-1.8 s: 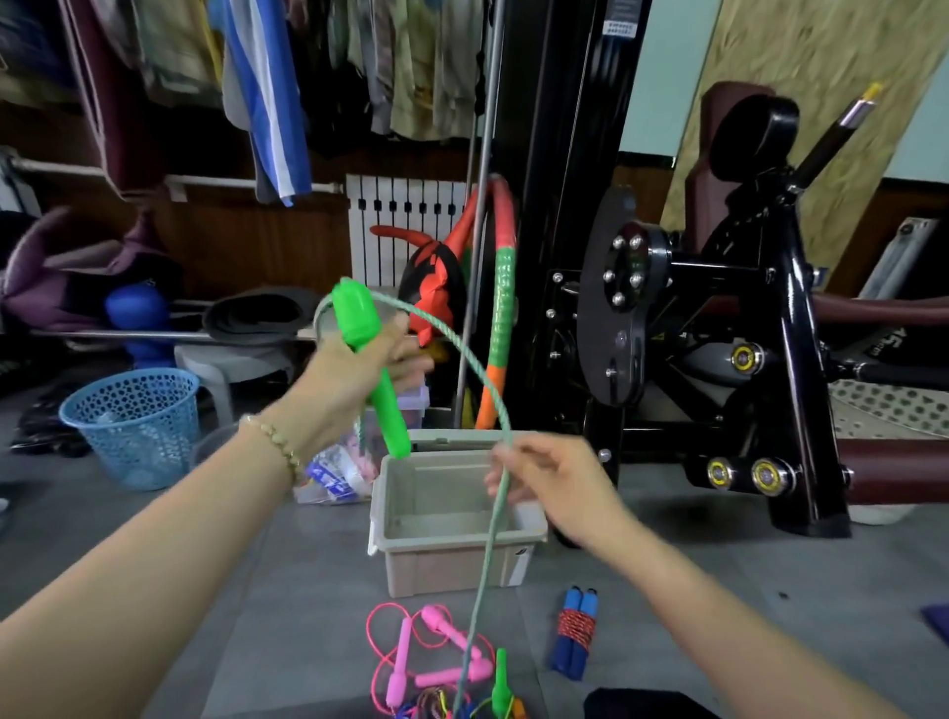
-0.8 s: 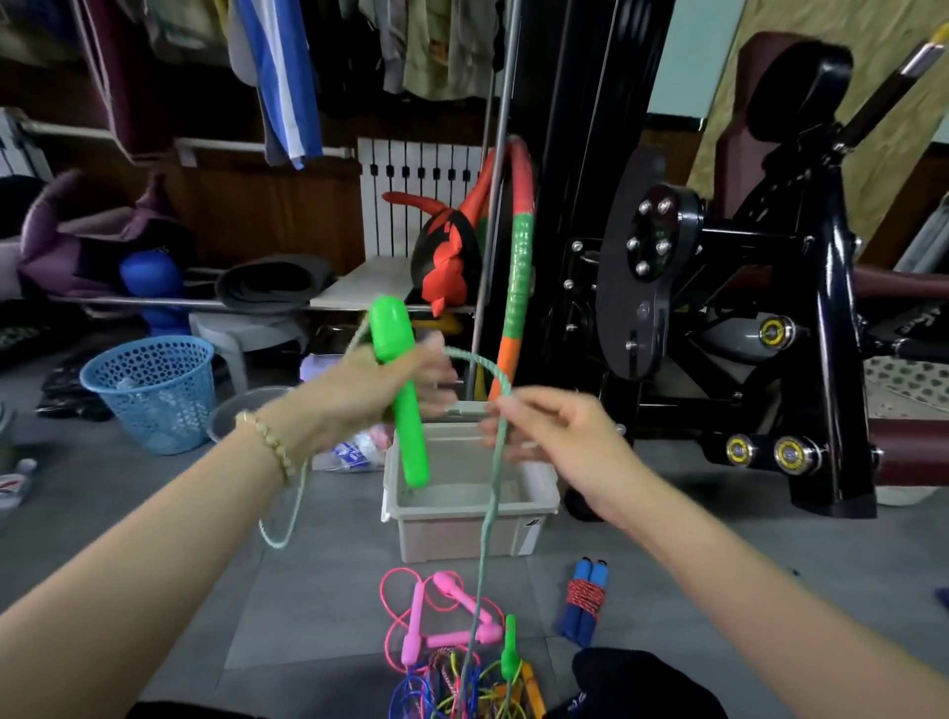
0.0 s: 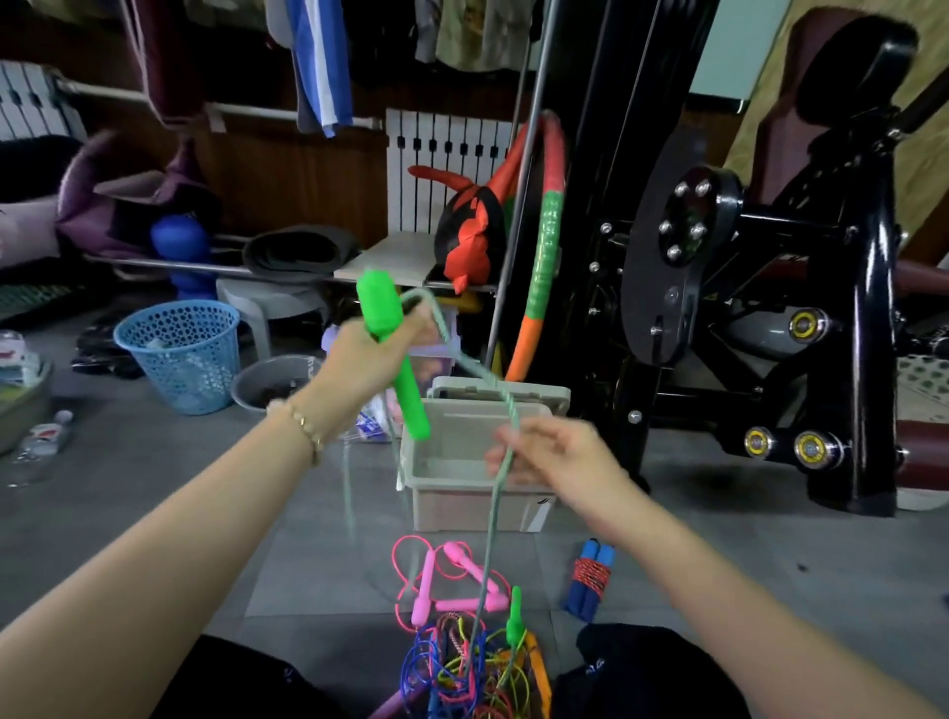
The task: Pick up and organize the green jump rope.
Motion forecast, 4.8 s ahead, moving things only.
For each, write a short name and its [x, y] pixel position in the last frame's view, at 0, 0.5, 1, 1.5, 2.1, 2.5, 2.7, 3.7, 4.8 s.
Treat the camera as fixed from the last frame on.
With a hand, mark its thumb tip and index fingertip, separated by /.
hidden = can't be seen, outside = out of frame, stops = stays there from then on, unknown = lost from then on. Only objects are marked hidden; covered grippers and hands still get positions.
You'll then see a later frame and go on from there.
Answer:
green jump rope: [393, 344] [440, 415] [434, 405] [463, 391] [457, 505] [463, 421] [463, 411] [451, 490] [459, 425]
tangled bunch of colorful jump ropes: [464, 652] [464, 652] [464, 652] [483, 650] [474, 631] [461, 597] [463, 605] [488, 584] [488, 561]
left hand: [432, 310]/[437, 331] [487, 394]/[491, 402] [476, 384]/[480, 391] [512, 379]/[516, 383] [496, 503]/[498, 501] [510, 412]/[509, 420] [511, 392]/[519, 403] [491, 510]/[478, 510] [505, 427]/[488, 443]
right hand: [502, 433]/[491, 440] [502, 371]/[472, 395] [523, 408]/[510, 411] [545, 405]/[506, 418] [540, 337]/[523, 341] [493, 507]/[483, 489] [477, 522]/[477, 528] [561, 398]/[561, 417] [470, 506]/[493, 492]

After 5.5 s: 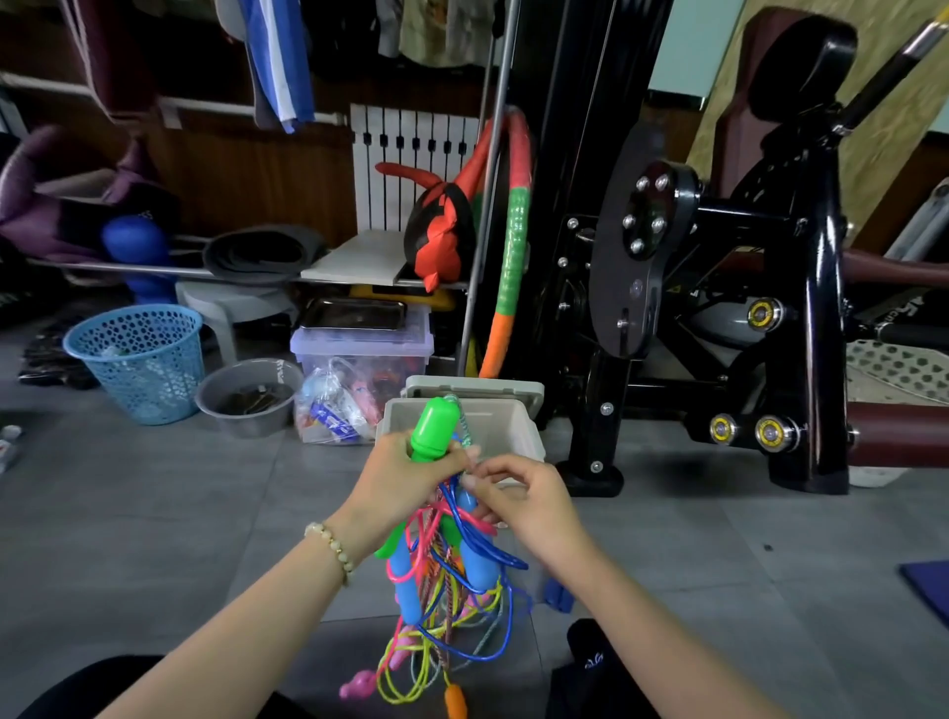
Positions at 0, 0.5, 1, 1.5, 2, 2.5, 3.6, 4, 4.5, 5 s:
green jump rope: [432, 439] [431, 455] [445, 456] [442, 465] [447, 466] [420, 460] [442, 490] [438, 476] [483, 402] [476, 436]
tangled bunch of colorful jump ropes: [445, 571] [457, 570] [463, 560] [474, 568] [476, 573] [463, 555] [462, 605] [436, 684] stops
left hand: [478, 448]/[462, 463] [490, 465]/[470, 452] [484, 445]/[477, 454] [474, 457]/[476, 476] [484, 466]/[466, 493] [459, 460]/[445, 494] [485, 485]/[484, 501] [450, 453]/[442, 479] [512, 338]/[520, 310] [525, 406]/[526, 393]
right hand: [465, 480]/[471, 480] [476, 458]/[477, 468] [492, 438]/[487, 447] [478, 462]/[480, 468] [503, 458]/[508, 472] [493, 441]/[499, 459] [487, 435]/[499, 449] [518, 360]/[526, 376] [513, 260]/[520, 279] [503, 328]/[476, 328]

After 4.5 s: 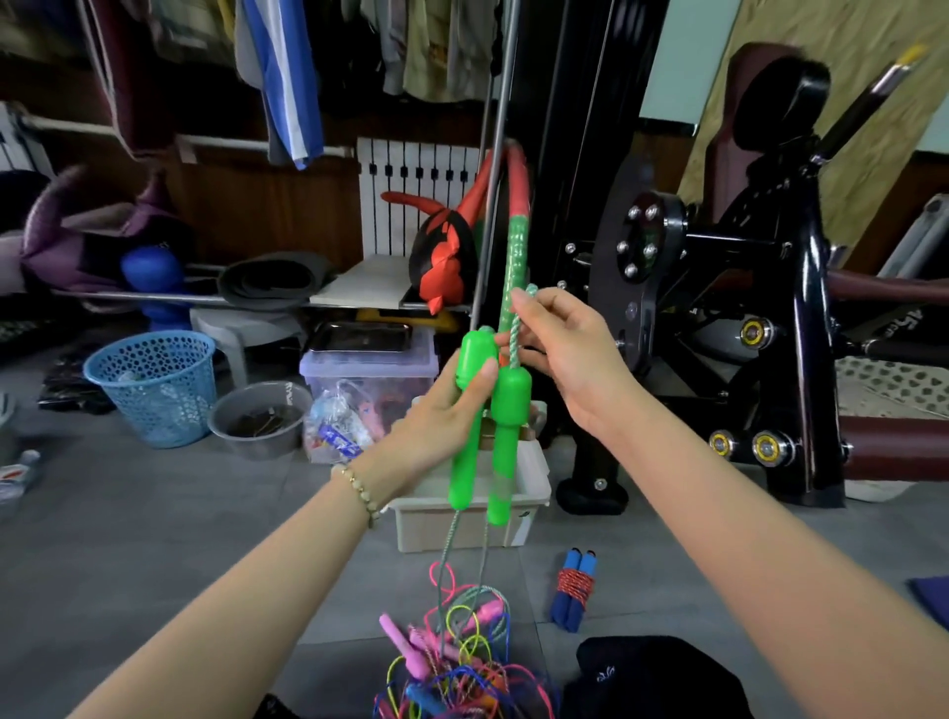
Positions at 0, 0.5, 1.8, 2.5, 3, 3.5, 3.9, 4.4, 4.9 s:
green jump rope: [486, 422] [481, 453] [471, 464] [489, 440] [491, 443] [432, 341] [434, 282] [485, 397] [498, 466]
left hand: [511, 363]/[519, 338] [525, 426]/[526, 413] [506, 462]/[494, 436] [517, 472]/[511, 488] [522, 469]/[520, 483] [452, 346]/[466, 357] [449, 291]/[455, 318] [518, 423]/[468, 437] [523, 479]/[489, 503]
right hand: [511, 294]/[518, 311] [503, 354]/[479, 354] [464, 401]/[457, 376] [478, 389]/[476, 351] [478, 385]/[480, 349] [483, 412]/[488, 389] [477, 303]/[483, 310] [464, 368]/[470, 363] [459, 429]/[468, 425]

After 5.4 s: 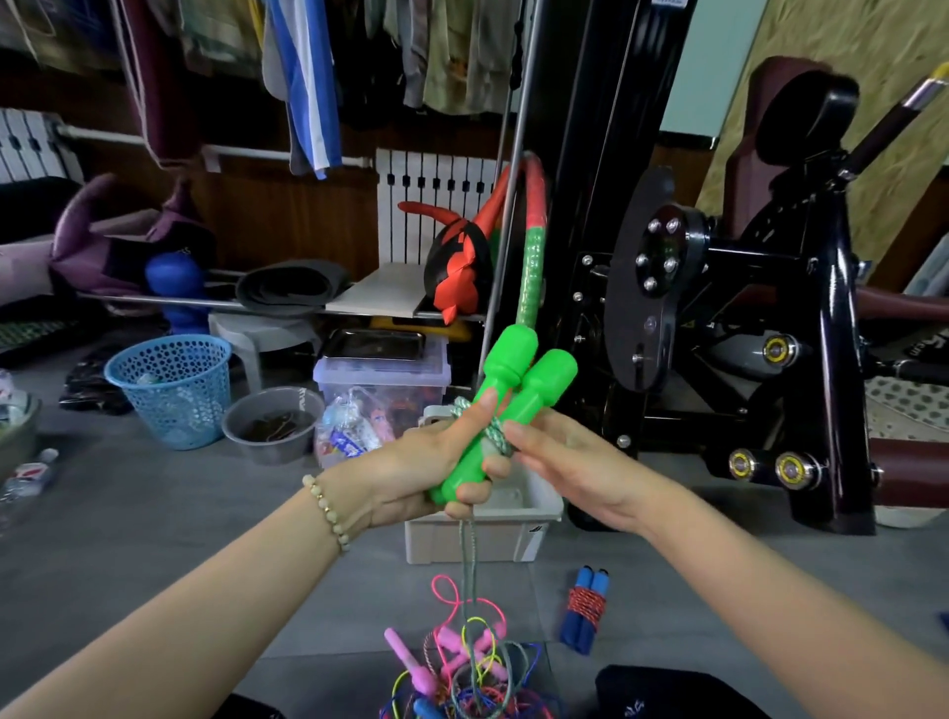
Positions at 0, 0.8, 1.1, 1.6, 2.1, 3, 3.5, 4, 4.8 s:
green jump rope: [497, 418] [467, 441] [466, 427] [464, 421] [498, 463] [477, 429] [467, 447] [445, 439] [487, 503]
left hand: [504, 393]/[522, 441] [486, 437]/[477, 484] [484, 431]/[479, 426] [487, 440]/[456, 449] [514, 490]/[458, 460] [491, 381]/[497, 454] [481, 413]/[470, 483] [467, 418]/[460, 444] [494, 534]/[450, 508]
right hand: [487, 437]/[473, 413] [475, 470]/[462, 463] [484, 459]/[475, 453] [495, 386]/[506, 425] [500, 457]/[500, 438] [483, 461]/[473, 416] [453, 473]/[449, 447] [485, 460]/[491, 457] [477, 506]/[518, 483]

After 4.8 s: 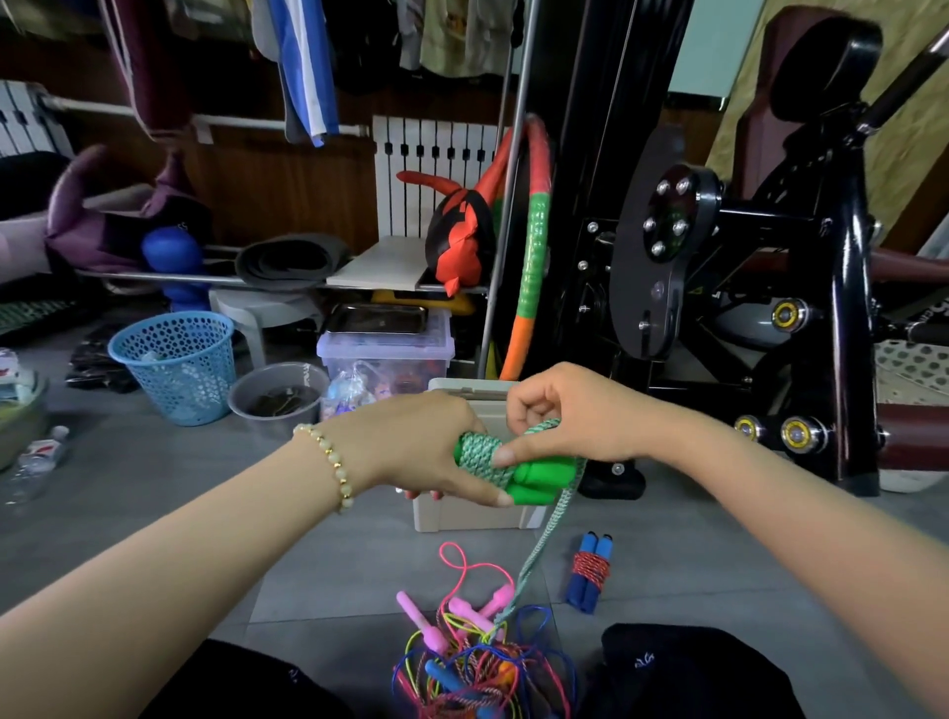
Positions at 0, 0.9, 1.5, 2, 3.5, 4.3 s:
green jump rope: [497, 463] [407, 377] [500, 404] [473, 411] [500, 445] [469, 426]
pink-handled braided jump rope: [472, 615] [472, 615] [472, 615] [460, 639] [506, 558] [510, 571]
left hand: [505, 493]/[460, 469] [400, 343]/[428, 374] [534, 416]/[506, 418] [481, 378]/[487, 417] [497, 410]/[520, 455] [462, 389]/[502, 421]
right hand: [488, 465]/[528, 442] [508, 471]/[505, 491] [462, 331]/[458, 350] [478, 542]/[474, 513] [530, 371]/[526, 392] [502, 529]/[509, 504]

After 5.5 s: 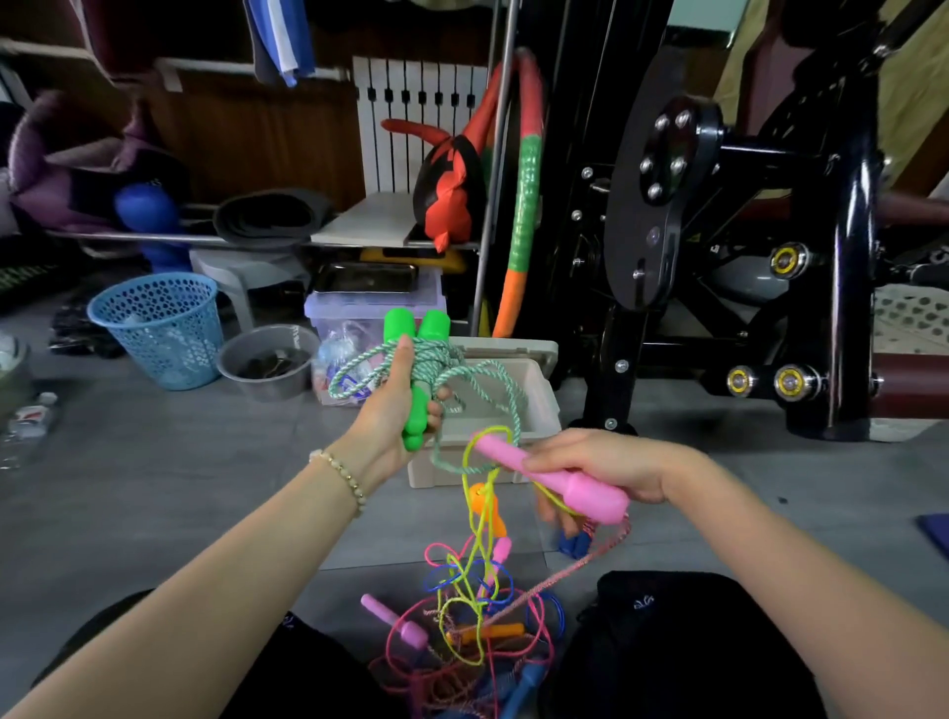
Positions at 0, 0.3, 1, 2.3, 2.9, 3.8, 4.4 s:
green jump rope: [420, 371] [424, 364] [418, 365] [385, 399] [419, 383] [365, 363] [426, 366]
pink-handled braided jump rope: [556, 479] [561, 441] [559, 430] [593, 428] [491, 577] stops
left hand: [409, 333]/[443, 371] [424, 325]/[454, 362] [414, 334]/[452, 356] [379, 374]/[410, 397] [411, 348]/[445, 379] [354, 335]/[391, 358] [418, 331]/[453, 363]
right hand: [516, 460]/[513, 482] [528, 440]/[506, 434] [514, 424]/[488, 376] [554, 455]/[541, 441] [465, 481]/[482, 477] [508, 542]/[532, 521] [463, 527]/[464, 460]

